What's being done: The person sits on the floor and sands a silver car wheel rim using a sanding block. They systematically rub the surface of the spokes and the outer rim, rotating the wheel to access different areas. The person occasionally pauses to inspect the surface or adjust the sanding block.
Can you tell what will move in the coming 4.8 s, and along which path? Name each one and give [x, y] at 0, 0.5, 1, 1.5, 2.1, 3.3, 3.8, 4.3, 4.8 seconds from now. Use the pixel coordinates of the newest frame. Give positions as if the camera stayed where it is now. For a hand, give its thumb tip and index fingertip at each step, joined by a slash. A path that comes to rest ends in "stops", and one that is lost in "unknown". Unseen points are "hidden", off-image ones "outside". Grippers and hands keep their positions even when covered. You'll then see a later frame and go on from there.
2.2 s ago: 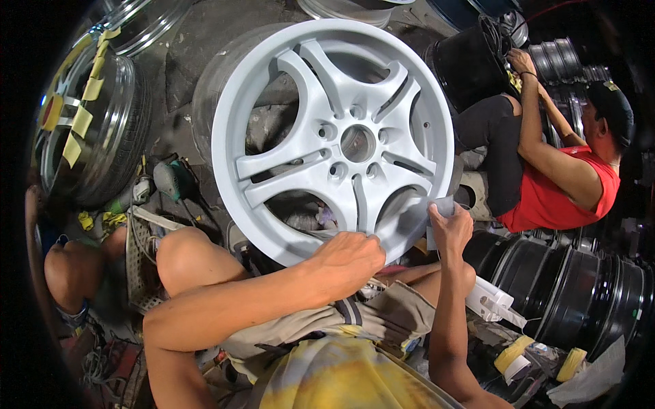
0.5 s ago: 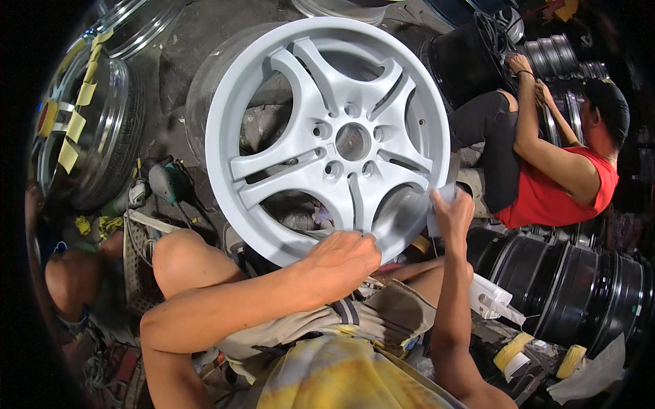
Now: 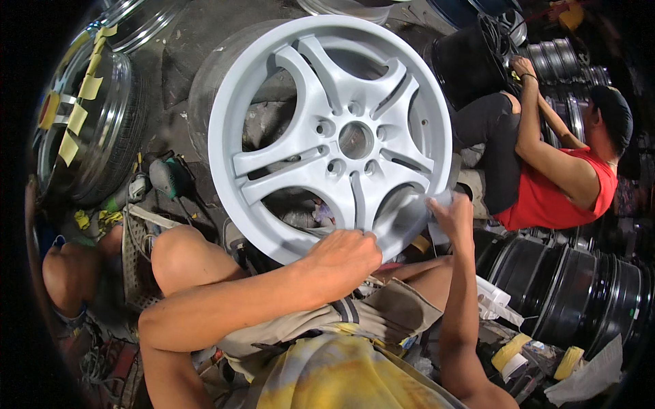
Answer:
grey sandpaper sheet: [439, 207] [448, 183] [468, 166] [458, 145] [426, 206] [394, 220] [405, 198] [397, 86] [394, 73]
left hand: [364, 267]/[360, 259] [370, 263]/[363, 258] [384, 252]/[369, 249] [387, 220]/[370, 218] [375, 168]/[356, 168] [320, 173]/[298, 145] [375, 185]/[369, 187] [345, 142]/[333, 141] [348, 151]/[338, 146]
right hand: [432, 197]/[442, 197] [438, 180]/[451, 180] [461, 186]/[450, 172] [450, 185]/[439, 180] [423, 225]/[415, 219] [401, 213]/[399, 191] [437, 205]/[407, 171] [386, 97]/[395, 76] [383, 99]/[396, 63]

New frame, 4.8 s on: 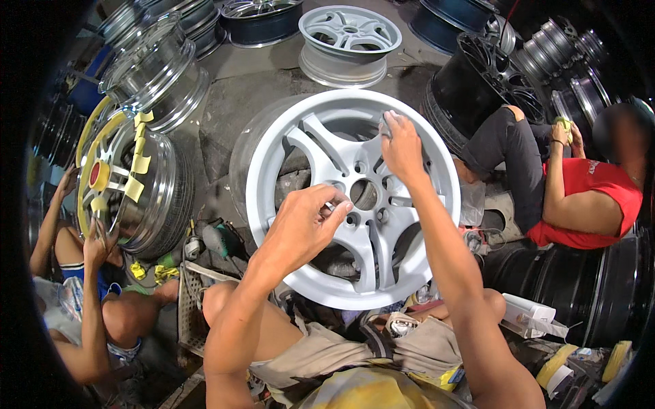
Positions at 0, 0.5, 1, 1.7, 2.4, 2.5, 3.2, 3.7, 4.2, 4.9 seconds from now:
grey sandpaper sheet: [389, 127] [375, 184] [360, 188] [427, 129] [420, 125] [446, 174] [453, 190] [454, 173] [461, 209] [361, 287]
left hand: [347, 206]/[341, 203] [326, 193]/[322, 184] [344, 191]/[339, 185] [337, 183]/[333, 159] [343, 198]/[342, 188] [339, 198]/[337, 188] [345, 195]/[337, 193] [344, 196]/[335, 193] stops
right hand: [386, 152]/[388, 117] [379, 179]/[380, 164] [375, 192]/[374, 182] [417, 136]/[417, 124] [417, 136]/[420, 130] [440, 171]/[444, 166] [461, 200]/[454, 196] [457, 206]/[454, 207] [457, 233]/[452, 230] [378, 292]/[367, 286]

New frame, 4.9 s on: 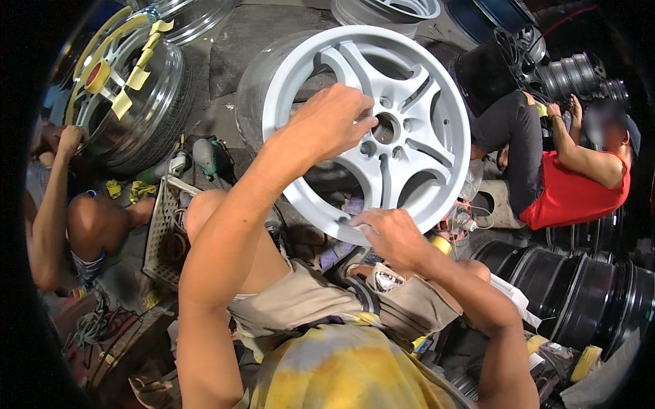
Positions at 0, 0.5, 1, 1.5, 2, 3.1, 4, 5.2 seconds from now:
grey sandpaper sheet: [358, 224] [395, 233] [318, 177] [302, 176] [316, 126] [403, 187] [407, 165] [319, 207]
left hand: [368, 119]/[357, 115] [325, 79]/[313, 77] [265, 51]/[256, 60] [258, 55]/[249, 65] [262, 50]/[253, 62] [330, 151]/[327, 121] [400, 144]/[398, 144] [341, 70]/[341, 81]
right hand: [374, 232]/[364, 225] [400, 238]/[390, 230] [315, 172]/[312, 162] [299, 166]/[303, 167] [327, 144]/[307, 130] [408, 171]/[405, 160] [423, 162]/[398, 157] [328, 226]/[313, 202]

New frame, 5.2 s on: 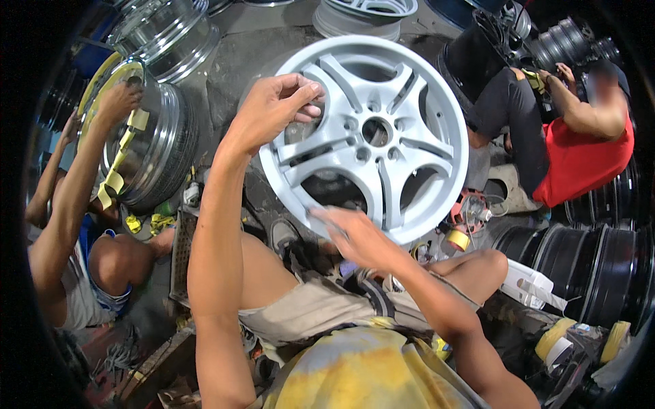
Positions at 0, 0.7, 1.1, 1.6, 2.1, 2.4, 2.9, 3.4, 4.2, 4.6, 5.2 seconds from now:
grey sandpaper sheet: [325, 218] [334, 268] [326, 262] [322, 269] [325, 259] [329, 274] hidden hidden hidden hidden hidden
purple sanding pad: hidden hidden hidden hidden hidden hidden hidden [364, 255] [337, 216] [327, 214] [307, 191]
left hand: [319, 87]/[323, 97] [255, 106]/[247, 102] [254, 112]/[248, 114] [263, 107]/[243, 97] [267, 113]/[245, 127] [271, 112]/[248, 129] [266, 114]/[247, 129] [270, 118]/[249, 127] [289, 86]/[271, 85] [285, 88]/[271, 93] [286, 87]/[274, 88]
right hand: [337, 234]/[319, 213] [342, 274]/[333, 265] [337, 270]/[326, 255] [331, 278]/[329, 268] [331, 272]/[323, 253] [333, 285]/[331, 266] [357, 235]/[359, 227] [364, 258]/[361, 244] [353, 218]/[340, 210] [331, 217]/[321, 211] [324, 201]/[315, 197]

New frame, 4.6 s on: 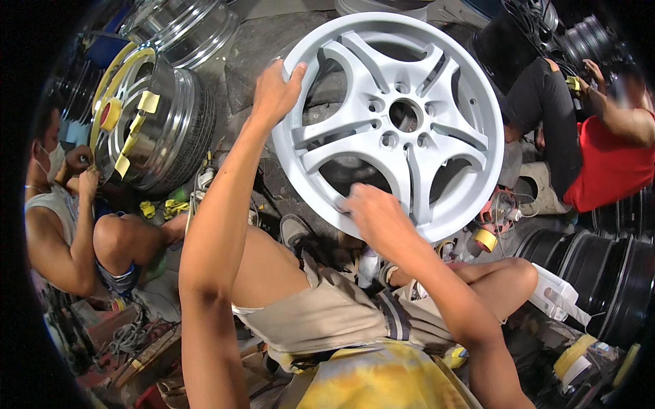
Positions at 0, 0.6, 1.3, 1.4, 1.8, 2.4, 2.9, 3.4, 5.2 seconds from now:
silver car wheel rim: [390, 126] [393, 125] [392, 124] [390, 125] [389, 126] [395, 124] [393, 127] [397, 124] [405, 121]
purple sanding pad: [348, 202] [326, 176] [318, 180] [349, 208] [370, 220] [320, 176] [342, 202] [427, 148] [405, 196]
left hand: [305, 64]/[289, 70] [306, 63]/[293, 66] [306, 63]/[293, 65] [305, 64]/[291, 64] [303, 65]/[290, 65] [307, 61]/[296, 63] [307, 62]/[293, 64] [314, 60]/[301, 61] [321, 56]/[312, 58]
right hand: [351, 206]/[341, 199] [345, 188]/[335, 183] [336, 190]/[326, 185] [354, 206]/[341, 201] [370, 218]/[358, 213] [336, 188]/[326, 180] [353, 202]/[339, 194] [432, 145]/[424, 134] [428, 207]/[407, 196]

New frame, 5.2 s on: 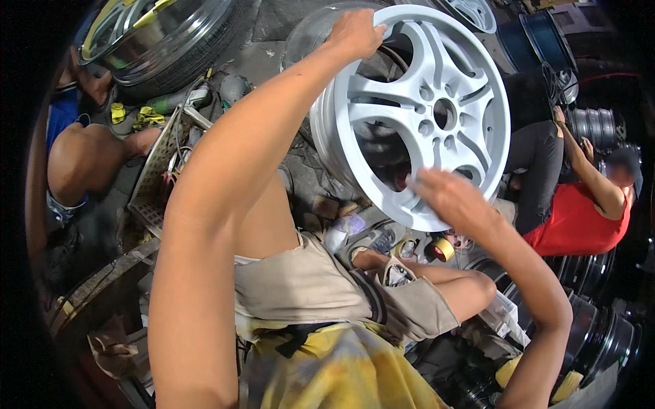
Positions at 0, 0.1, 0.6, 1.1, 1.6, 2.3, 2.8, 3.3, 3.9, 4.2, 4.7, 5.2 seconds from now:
purple sanding pad: [414, 182] [413, 193] [398, 196] [458, 161] [405, 140] [405, 140] [427, 172] [414, 125] [409, 125] [408, 130] [361, 108] [421, 177]
right hand: [432, 199]/[417, 183] [428, 208]/[414, 196] [411, 207]/[407, 202] [445, 166]/[454, 169] [405, 149]/[418, 143] [405, 148]/[415, 144] [409, 160]/[426, 162] [400, 133]/[416, 133] [391, 127]/[405, 118] [395, 128]/[403, 113] [373, 121]/[371, 111] [409, 173]/[429, 177]

